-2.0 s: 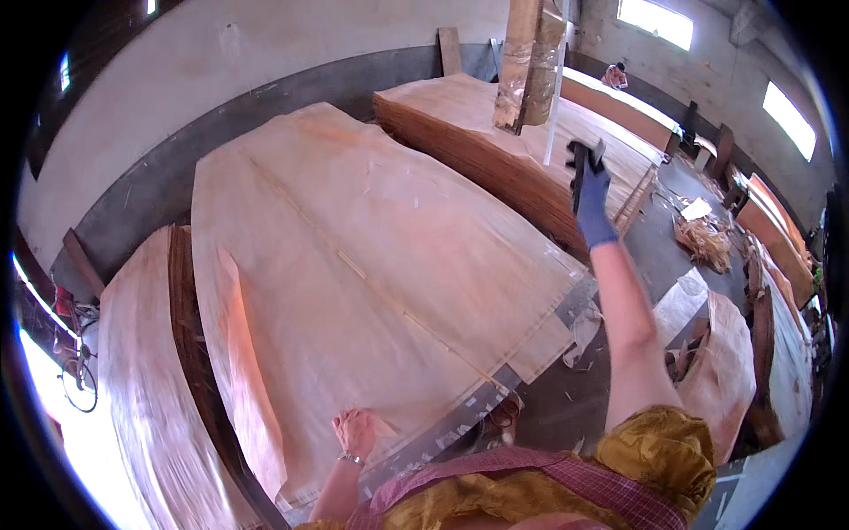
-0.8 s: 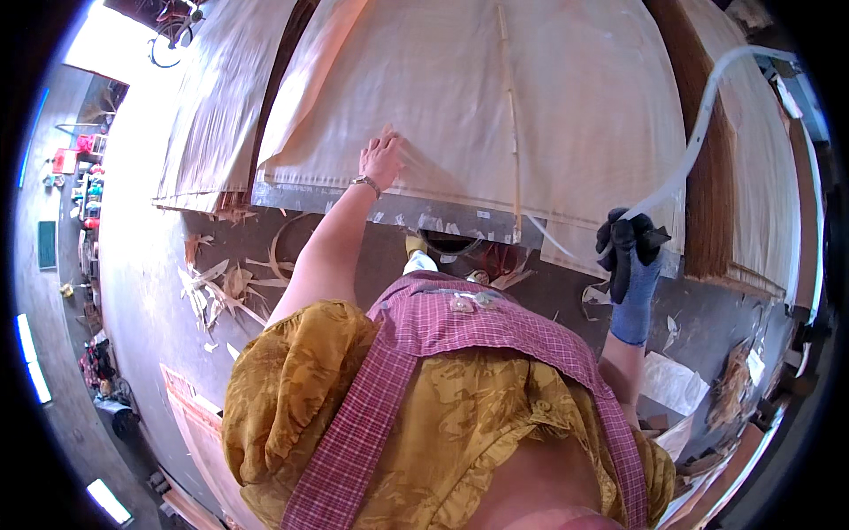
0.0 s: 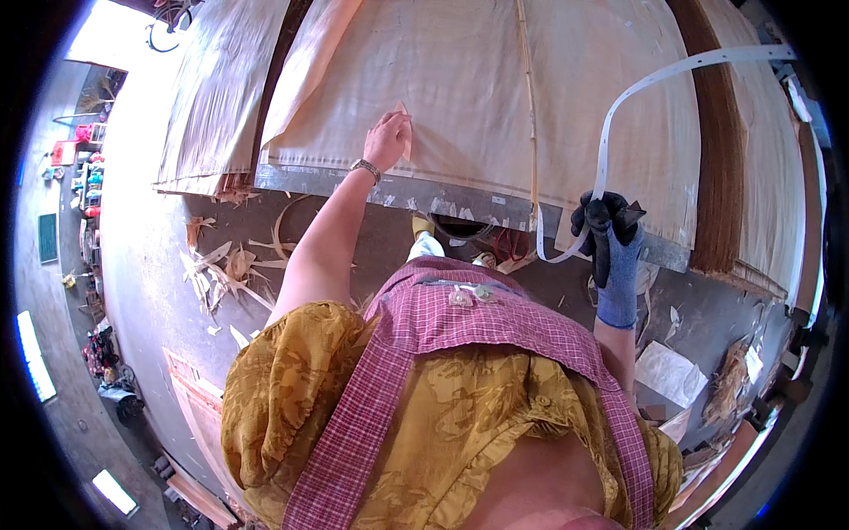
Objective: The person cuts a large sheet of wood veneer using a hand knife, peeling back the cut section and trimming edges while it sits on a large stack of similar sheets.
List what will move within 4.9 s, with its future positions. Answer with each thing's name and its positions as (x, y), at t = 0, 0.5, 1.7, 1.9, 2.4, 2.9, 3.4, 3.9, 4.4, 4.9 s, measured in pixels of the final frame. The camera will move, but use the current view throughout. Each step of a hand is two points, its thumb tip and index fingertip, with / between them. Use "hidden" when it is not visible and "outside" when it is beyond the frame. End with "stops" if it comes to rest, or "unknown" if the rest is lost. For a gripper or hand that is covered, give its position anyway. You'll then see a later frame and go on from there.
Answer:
small hand knife: (633, 213) (615, 208) (512, 260) (564, 289) (501, 248) (469, 239) (426, 226) (413, 135) (424, 190) (441, 139)
white paper tape strip: (602, 159) (584, 166) (483, 253) (494, 267) (467, 236) (359, 232) (401, 210) (417, 200) (416, 214) (417, 191)
small leaf-shaped veneer patch: (405, 132) (372, 130) (372, 130) (372, 130) (372, 130) (372, 130) (372, 130) (380, 128) (387, 126) (397, 129)
left hand: (405, 132)/(409, 119) (543, 155)/(555, 158) (466, 240)/(460, 245) (440, 239)/(435, 242) (448, 217)/(438, 211) (297, 246)/(292, 252) (405, 216)/(395, 207) (376, 146)/(360, 137) (374, 147)/(367, 144) (392, 139)/(397, 143)
right hand: (594, 202)/(588, 197) (583, 199)/(576, 195) (506, 271)/(500, 246) (554, 293)/(548, 285) (491, 250)/(493, 245) (483, 239)/(486, 237) (418, 231)/(417, 221) (402, 141)/(424, 137) (423, 192)/(426, 185) (422, 143)/(423, 151)

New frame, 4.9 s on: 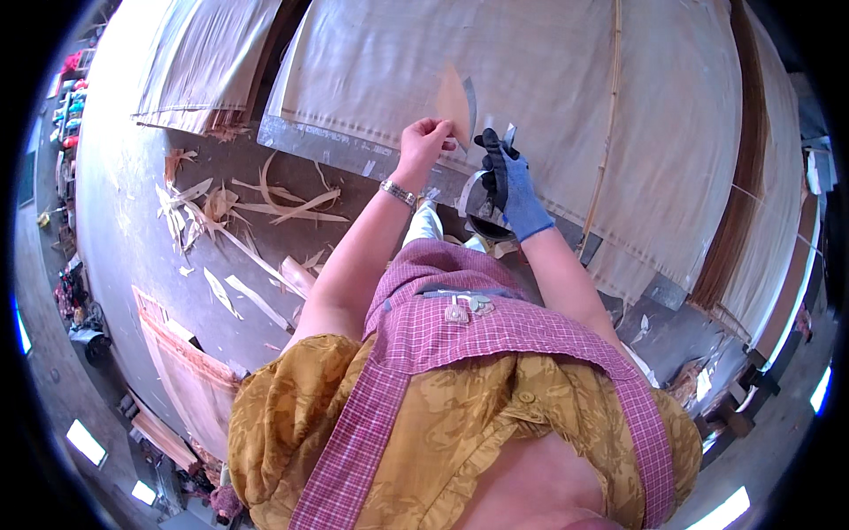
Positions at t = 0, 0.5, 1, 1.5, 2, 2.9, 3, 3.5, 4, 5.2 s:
small hand knife: (508, 138) (499, 139) (495, 139) (496, 140) (503, 138) (516, 98) (531, 97) (497, 141) (477, 93) (583, 268)
white paper tape strip: (467, 189) (457, 189) (455, 189) (455, 191) (461, 193) (511, 165) (488, 167) (477, 193) (468, 174) (574, 248)
small leaf-shaped veneer patch: (454, 106) (464, 115) (468, 117) (469, 116) (470, 118) (473, 126) (468, 125) (460, 113) stops
left hand: (450, 120)/(452, 125) (445, 121)/(440, 108) (464, 124)/(469, 102) (461, 124)/(470, 104) (462, 122)/(469, 104) (463, 115)/(476, 85) (460, 113)/(474, 85) (455, 173)/(472, 146) (452, 162)/(466, 126) (438, 131)/(468, 107)
right hand: (487, 137)/(481, 143) (473, 142)/(480, 152) (472, 143)/(476, 154) (471, 143)/(476, 154) (484, 138)/(484, 148) (513, 106)/(520, 107) (522, 105)/(526, 103) (484, 153)/(485, 156) (471, 106)/(477, 104) (576, 258)/(568, 261)

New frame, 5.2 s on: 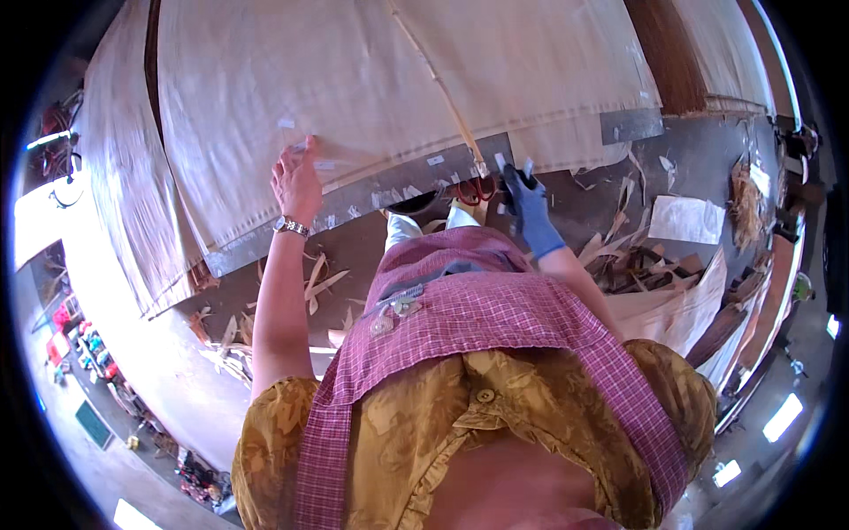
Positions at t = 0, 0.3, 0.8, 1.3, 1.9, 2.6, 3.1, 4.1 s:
small hand knife: (525, 172) (521, 180) (473, 128) (473, 155) (490, 111) (507, 83) (677, 75) (789, 109)
long thin bamboo stick: (432, 73) (432, 73) outside (385, 32) (477, 108) hidden hidden hidden
large pale veneer sheet: (385, 79) (385, 79) (385, 79) outside outside outside outside outside
left hand: (306, 175)/(310, 138) (305, 171)/(310, 137) (221, 202)/(193, 211) (224, 186)/(215, 181) (512, 5)/outside (592, 39)/(588, 31) (656, 100)/(649, 91) (648, 60)/(642, 61)
right hand: (510, 169)/(507, 177) (503, 178)/(506, 179) (462, 139)/(472, 117) (458, 159)/(467, 148) (486, 122)/(491, 97) (492, 85)/(489, 74) (668, 66)/(657, 67) (784, 101)/(781, 102)

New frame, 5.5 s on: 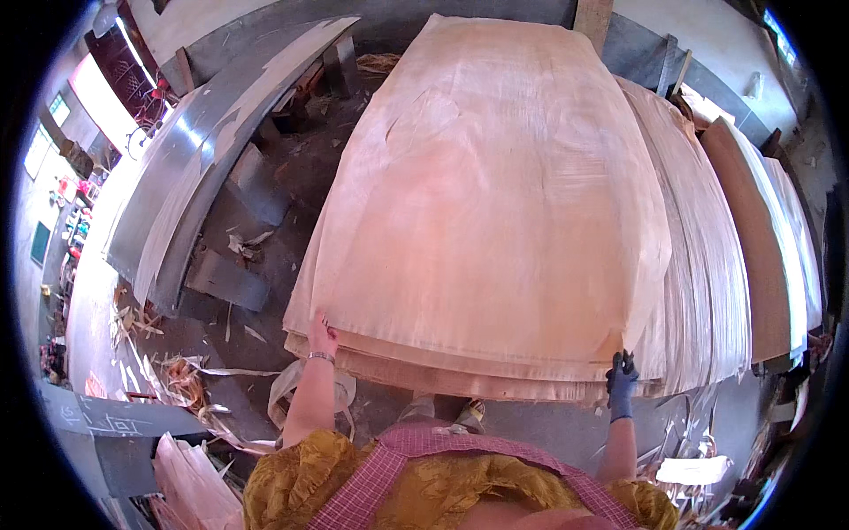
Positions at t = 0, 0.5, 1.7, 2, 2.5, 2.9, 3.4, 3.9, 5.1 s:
small hand knife: (627, 362) (613, 368) (603, 376) (599, 379) (598, 411) (624, 441) (536, 416) (388, 350) (147, 276)
long thin bamboo stick: hidden hidden hidden hidden (599, 392) (624, 401) (688, 234) (337, 199) (112, 206)
large pale veneer sheet: (491, 205) (473, 219) (458, 317) (467, 316) (493, 233) (495, 219) (474, 218) (474, 218) hidden
left hand: (322, 306)/(324, 312) (301, 316)/(303, 317) (310, 330)/(309, 335) (306, 329)/(306, 334) (397, 353)/(389, 333) (414, 358)/(415, 339) (397, 365)/(390, 351) (102, 435)/(72, 416) (78, 350)/(73, 347)
right hand: (619, 353)/(621, 349) (603, 361)/(605, 355) (597, 373)/(603, 365) (596, 373)/(603, 367) (594, 402)/(597, 407) (614, 435)/(614, 445) (636, 446)/(635, 450) (382, 324)/(388, 338) (138, 258)/(142, 263)

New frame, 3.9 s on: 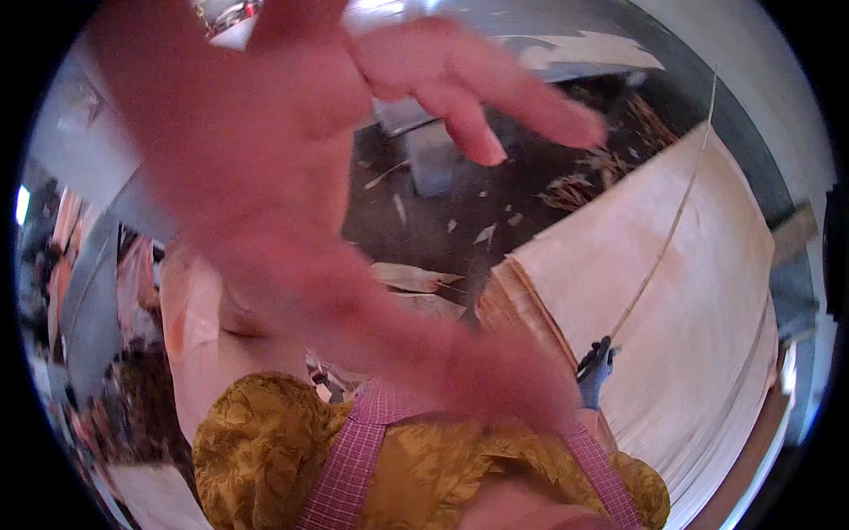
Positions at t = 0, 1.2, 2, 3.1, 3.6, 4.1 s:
small hand knife: (593, 358) (378, 82) (337, 34) hidden hidden hidden
long thin bamboo stick: (667, 241) outside outside hidden hidden hidden
left hand: (503, 264)/(527, 170) (239, 66)/(234, 59) (256, 129)/(256, 134) (251, 77)/(249, 83) stops
right hand: (612, 340)/(599, 350) (383, 61)/(382, 68) (339, 23)/(338, 26) unknown

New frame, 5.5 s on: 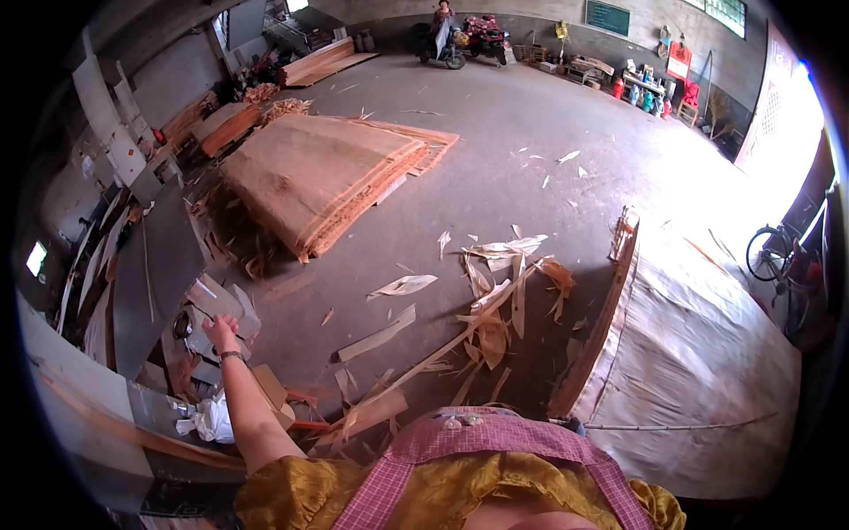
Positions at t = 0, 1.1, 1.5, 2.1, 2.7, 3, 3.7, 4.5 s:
small hand knife: hidden (563, 443) (584, 429) (585, 421) (586, 412) hidden hidden hidden
long thin bamboo stick: (683, 427) (675, 432) (695, 426) (682, 413) (672, 365) (658, 352) (660, 361) (685, 414)
large wrinkled veneer sheet: (696, 364) (696, 364) (696, 364) (696, 364) (696, 364) (636, 377) (643, 379) (667, 354)
left hand: (227, 315)/(217, 313) (425, 367)/(421, 368) (493, 350)/(488, 349) (595, 332)/(594, 332) (611, 340)/(604, 337) (603, 330)/(598, 329) (613, 346)/(608, 342) (645, 418)/(642, 411)
right hand: (551, 423)/(558, 423) (592, 433)/(587, 437) (605, 423)/(596, 427) (614, 403)/(607, 409) (592, 409)/(585, 415) (575, 464)/(567, 480) (606, 465)/(601, 471) (668, 411)/(653, 420)

